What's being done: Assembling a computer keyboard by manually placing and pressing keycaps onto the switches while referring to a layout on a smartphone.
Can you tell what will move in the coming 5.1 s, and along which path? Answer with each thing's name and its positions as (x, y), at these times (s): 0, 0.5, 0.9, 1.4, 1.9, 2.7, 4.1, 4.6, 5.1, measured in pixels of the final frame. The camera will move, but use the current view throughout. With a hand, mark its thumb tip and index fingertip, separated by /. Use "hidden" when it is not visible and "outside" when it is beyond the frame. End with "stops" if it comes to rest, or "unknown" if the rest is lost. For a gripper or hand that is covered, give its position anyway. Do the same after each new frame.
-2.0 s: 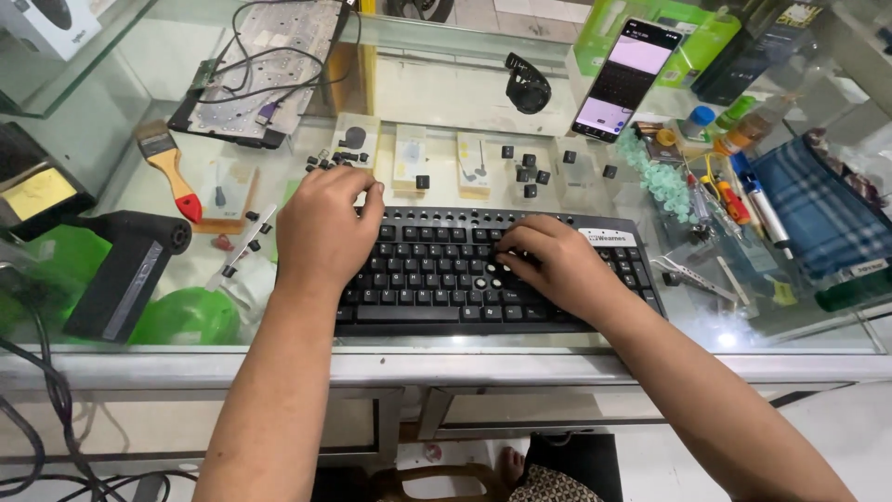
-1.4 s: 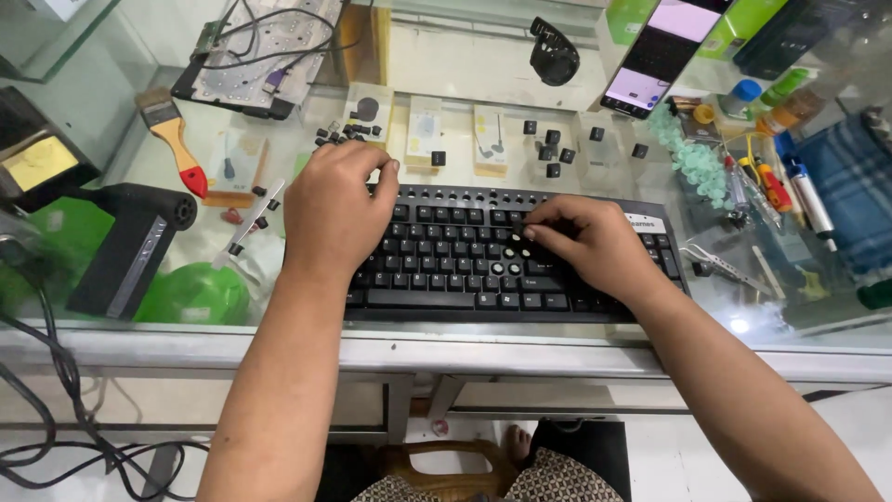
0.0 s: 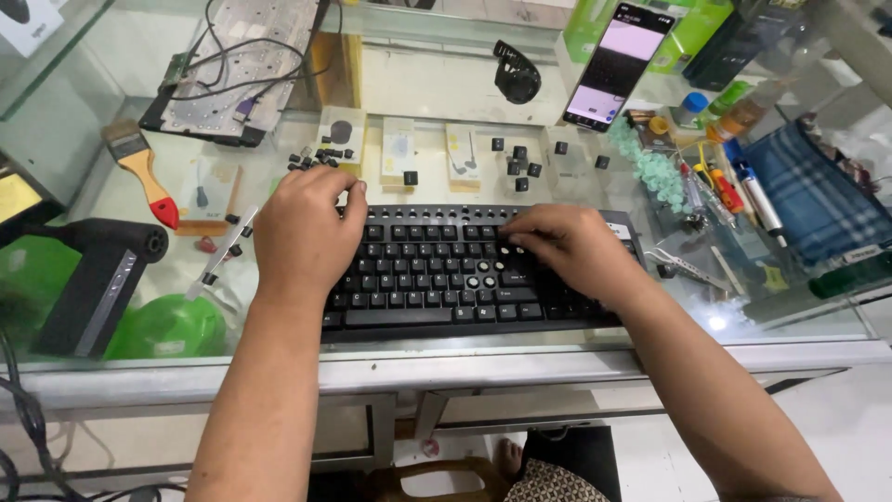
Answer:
black keycap: (498, 144) (498, 144) (498, 144) (492, 185) (505, 243) (504, 248) stops
right hand: (513, 237)/(505, 233) (586, 143)/(580, 130) (516, 144)/(507, 135) (498, 197)/(491, 183) (513, 252)/(506, 236) (513, 255)/(510, 248) (626, 143)/(621, 129) (627, 150)/(618, 142) (609, 164)/(605, 156)

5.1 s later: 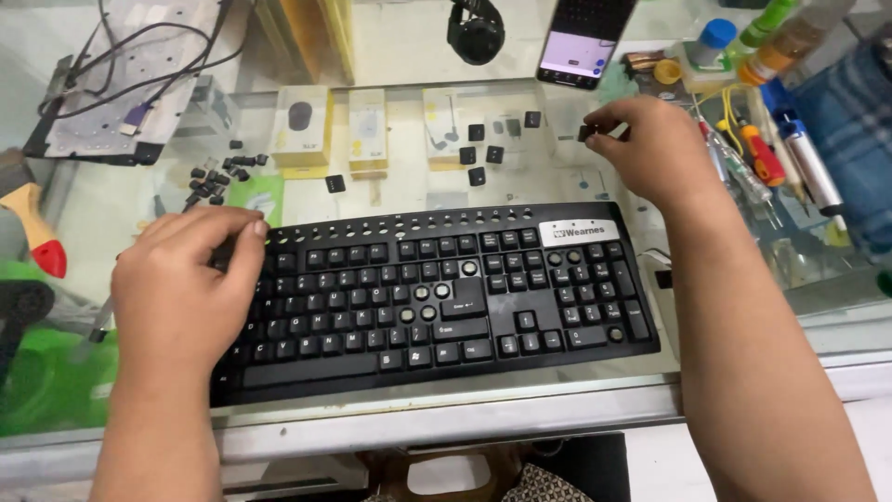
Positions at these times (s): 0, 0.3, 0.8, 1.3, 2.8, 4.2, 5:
black keycap: (587, 134) (582, 136) (573, 139) (572, 140) (562, 148) (566, 138) (548, 141)
left hand: (252, 224)/(258, 230) (253, 224)/(258, 232) (258, 225)/(263, 231) (183, 183)/(199, 155) (109, 141)/(142, 146) (89, 361)/(92, 343) (424, 174)/(433, 166)
right hand: (588, 141)/(585, 128) (587, 146)/(577, 133) (575, 155)/(570, 140) (581, 154)/(573, 133) (570, 163)/(561, 140) (567, 149)/(558, 123) (616, 115)/(590, 101)

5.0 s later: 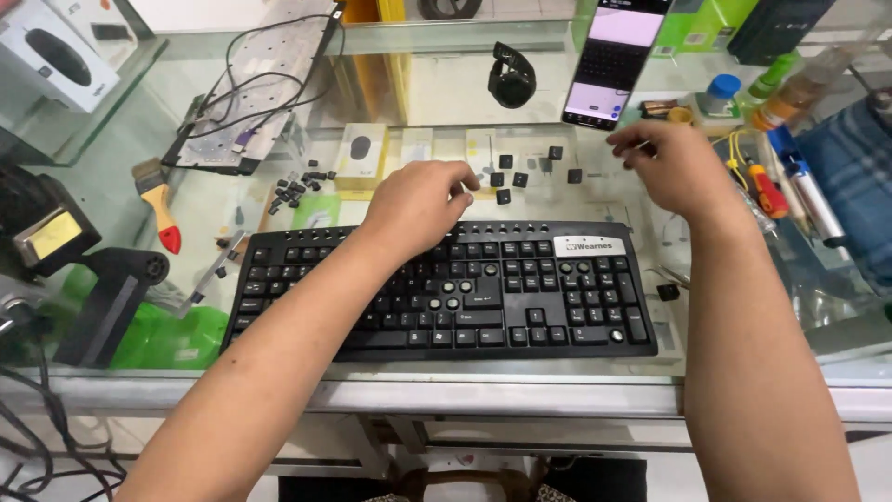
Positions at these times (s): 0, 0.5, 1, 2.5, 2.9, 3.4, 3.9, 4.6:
black keycap: (668, 291) (668, 291) (674, 289) (487, 267) stops
left hand: (464, 195)/(472, 190) (497, 174)/(488, 169) (639, 276)/(656, 289) (483, 274)/(471, 276) (454, 279)/(472, 282) (271, 138)/(279, 134) (228, 154)/(243, 156) (225, 154)/(239, 154)
right hand: (631, 155)/(609, 145) (851, 76)/(830, 65) (835, 74)/(814, 69) (643, 110)/(627, 109) (634, 120)/(618, 117) (630, 123)/(613, 119) (522, 253)/(485, 265) (520, 251)/(492, 264)

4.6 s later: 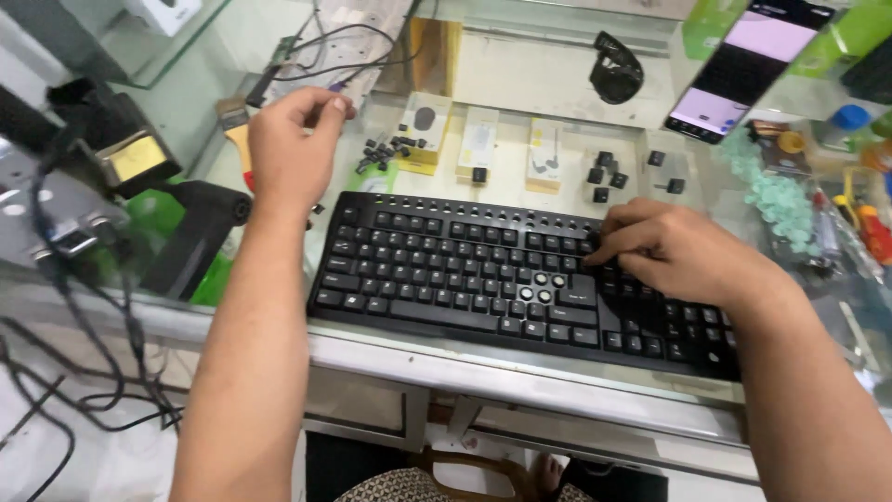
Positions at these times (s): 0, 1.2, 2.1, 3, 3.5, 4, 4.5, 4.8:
black keycap: (619, 180) (619, 180) (619, 180) (619, 180) (619, 189) (542, 291) stops
left hand: (339, 103)/(351, 106) (475, 186)/(478, 178) (455, 222)/(452, 217) (469, 172)/(470, 170) (470, 163)/(463, 167) (471, 163)/(461, 161) (467, 166)/(464, 163) (474, 181)/(482, 176)
right hand: (626, 254)/(589, 263) (847, 128)/(836, 119) (791, 139)/(776, 132) (665, 180)/(665, 168) (616, 213)/(612, 200) (555, 306)/(543, 291) (552, 299)/(550, 299) (554, 300)/(550, 297)

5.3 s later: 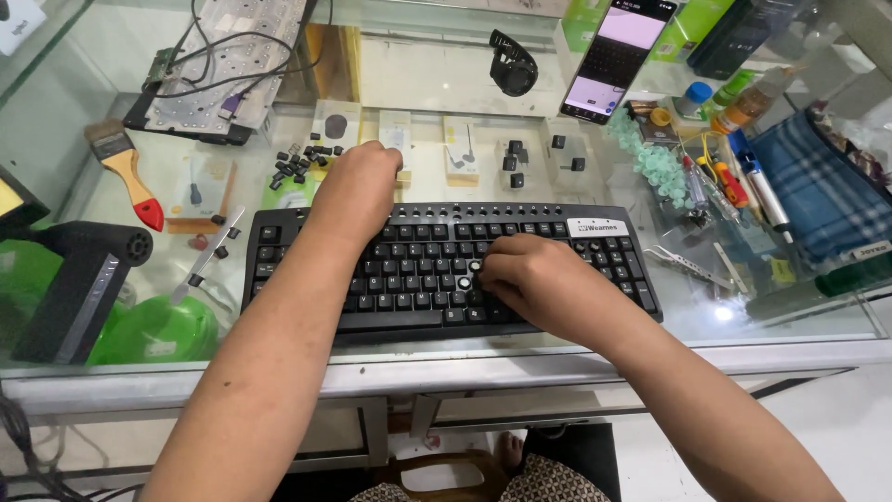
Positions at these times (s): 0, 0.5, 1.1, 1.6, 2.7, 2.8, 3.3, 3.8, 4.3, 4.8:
black keycap: (406, 186) (413, 195) (472, 282) (468, 282) stops
black keycap: (517, 180) (517, 180) (517, 180) (517, 180) (517, 180) (517, 180) (517, 180) (519, 184) (534, 183) (536, 183)
left hand: (381, 175)/(390, 181) (424, 207)/(427, 198) (464, 287)/(476, 281) (464, 283)/(469, 282) (428, 253)/(431, 232) (376, 197)/(382, 179) (335, 105)/(350, 93) (343, 122)/(354, 108) (345, 128)/(355, 117) (345, 130)/(355, 123)
right hand: (496, 285)/(485, 285) (494, 278)/(490, 279) (504, 272)/(499, 271) (504, 272)/(496, 272) (588, 155)/(576, 147) (612, 133)/(601, 123) (583, 159)/(575, 146) (528, 192)/(519, 181) (537, 191)/(530, 182) (540, 193)/(534, 180)

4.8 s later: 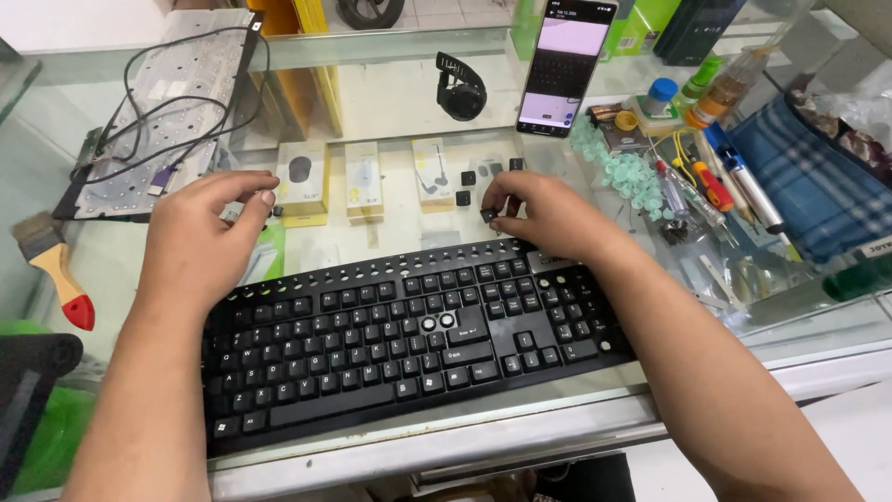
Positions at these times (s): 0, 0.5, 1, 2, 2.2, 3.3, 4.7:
left hand: (263, 196)/(276, 185) (267, 201)/(278, 188) (275, 204)/(284, 191) (280, 206)/(291, 196) (280, 206)/(292, 196) (291, 210)/(299, 201) (291, 212)/(298, 205)
right hand: (495, 225)/(487, 212) (493, 227)/(488, 212) (492, 228)/(491, 211) (492, 223)/(488, 211) (486, 219)/(484, 213) (490, 216)/(482, 203) (554, 182)/(539, 167)

